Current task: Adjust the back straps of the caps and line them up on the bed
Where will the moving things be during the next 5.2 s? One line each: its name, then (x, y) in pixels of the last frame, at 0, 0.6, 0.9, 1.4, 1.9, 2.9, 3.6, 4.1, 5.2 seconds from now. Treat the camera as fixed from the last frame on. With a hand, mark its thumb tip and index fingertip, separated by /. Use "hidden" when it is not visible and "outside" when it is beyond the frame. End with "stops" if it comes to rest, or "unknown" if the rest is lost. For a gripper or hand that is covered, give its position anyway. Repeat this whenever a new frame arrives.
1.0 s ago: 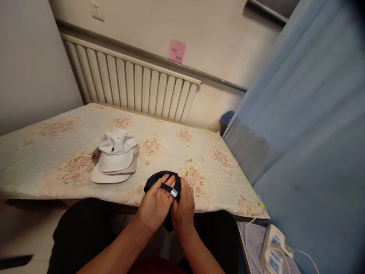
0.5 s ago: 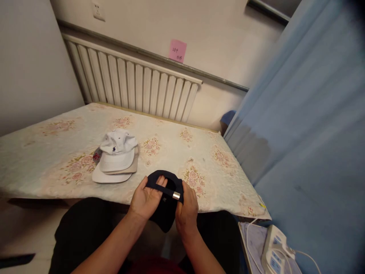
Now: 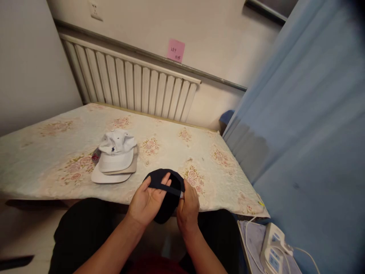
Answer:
navy baseball cap: (168, 193) (165, 186) (161, 182) (163, 185) (160, 183) (158, 179) (157, 180) (161, 186) (163, 196)
left hand: (151, 178)/(159, 172) (147, 175)/(155, 167) (160, 179)/(166, 171) (159, 180)/(164, 171) (151, 177)/(158, 169) (155, 176)/(159, 167) (166, 198)/(168, 179) (142, 181)/(151, 173) (150, 183)/(156, 180)
right hand: (185, 194)/(185, 180) (187, 194)/(188, 179) (181, 194)/(184, 175) (179, 192)/(174, 178) (183, 198)/(178, 181) (176, 199)/(179, 181) (181, 195)/(182, 177) (185, 196)/(187, 177) unknown

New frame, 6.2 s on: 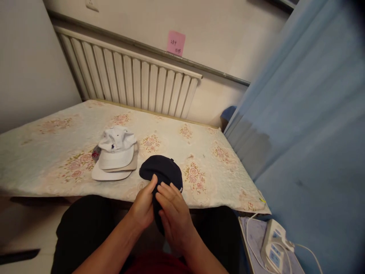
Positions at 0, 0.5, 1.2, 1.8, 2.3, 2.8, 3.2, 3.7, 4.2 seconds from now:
navy baseball cap: (162, 178) (164, 193) (163, 195) (164, 190) (164, 196) (162, 196) (164, 197) (162, 195) (163, 175)
left hand: (159, 177)/(167, 181) (163, 181)/(171, 180) (161, 179)/(173, 181) (165, 185)/(170, 185) (165, 181)/(173, 181) (165, 184)/(170, 182) (166, 182)/(172, 178) (156, 177)/(167, 175) (156, 177)/(171, 177)
right hand: (164, 212)/(155, 196) (170, 196)/(170, 178) (184, 190)/(185, 174) (160, 199)/(157, 183) (184, 184)/(184, 172) (163, 194)/(163, 178) (175, 189)/(175, 173) (170, 191)/(170, 175) (159, 204)/(157, 186)

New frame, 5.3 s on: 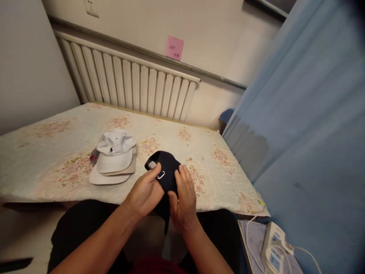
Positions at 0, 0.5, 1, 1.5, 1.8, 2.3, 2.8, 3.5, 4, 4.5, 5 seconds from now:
navy baseball cap: (167, 177) (168, 160) (167, 164) (169, 167) (169, 166) (169, 168) (172, 169) (170, 172) (173, 177) (175, 180) (176, 186)
left hand: (163, 163)/(171, 156) (173, 163)/(174, 152) (176, 177)/(176, 170) (177, 185)/(176, 169) (174, 182)/(175, 168) (173, 182)/(175, 169) (167, 178)/(174, 170) (164, 179)/(167, 181) (165, 175)/(171, 178) (170, 186)/(172, 183) (162, 175)/(171, 173)
right hand: (171, 191)/(176, 171) (175, 181)/(183, 164) (172, 187)/(180, 169) (177, 188)/(185, 170) (176, 191)/(181, 173) (172, 193)/(181, 172) (173, 199)/(182, 177) (165, 201)/(174, 177) (168, 211)/(174, 185) (164, 201)/(169, 180) (160, 212)/(164, 191)

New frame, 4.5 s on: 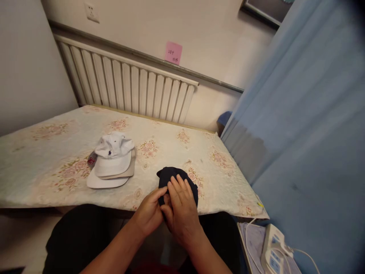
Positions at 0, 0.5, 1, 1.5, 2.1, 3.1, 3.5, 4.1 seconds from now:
navy baseball cap: (175, 183) (175, 189) (172, 200) (176, 177) (172, 185) (166, 187) (163, 196) (163, 199)
left hand: (169, 189)/(171, 186) (162, 179)/(171, 176) (167, 185)/(173, 189) (180, 185)/(185, 178) (173, 188)/(178, 185) (169, 190)/(175, 190) (171, 197)/(174, 198) (175, 201)/(177, 201)
right hand: (164, 204)/(168, 184) (160, 216)/(163, 194) (161, 225)/(164, 200) (181, 199)/(186, 181) (173, 207)/(176, 190) (167, 205)/(172, 187) (174, 204)/(176, 188) (174, 208)/(176, 193)

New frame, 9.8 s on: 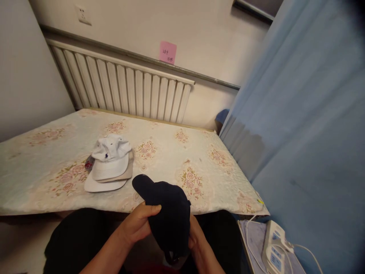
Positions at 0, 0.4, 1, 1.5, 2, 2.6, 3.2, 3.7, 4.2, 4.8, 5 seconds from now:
navy baseball cap: (168, 215) (168, 212) (172, 207) (168, 208) (170, 213) (169, 215) (171, 214) (159, 176) (151, 181) (157, 195) (156, 196)
left hand: (163, 207)/(170, 201) (154, 209)/(162, 202) (150, 191)/(164, 195) (154, 200)/(163, 194) (151, 196)/(161, 191) (152, 197)/(161, 194) (154, 196)/(163, 191) (167, 190)/(168, 180) (171, 201)/(172, 181) (153, 187)/(153, 184) (143, 189)/(143, 184)
right hand: (181, 205)/(175, 204) (191, 197)/(175, 198) (191, 190)/(185, 184) (189, 198)/(188, 186) (190, 198)/(188, 187) (188, 196)/(183, 189) (184, 188)/(181, 184) (185, 191)/(183, 185) (178, 184)/(174, 175) (185, 185)/(181, 183) (185, 187)/(180, 185)

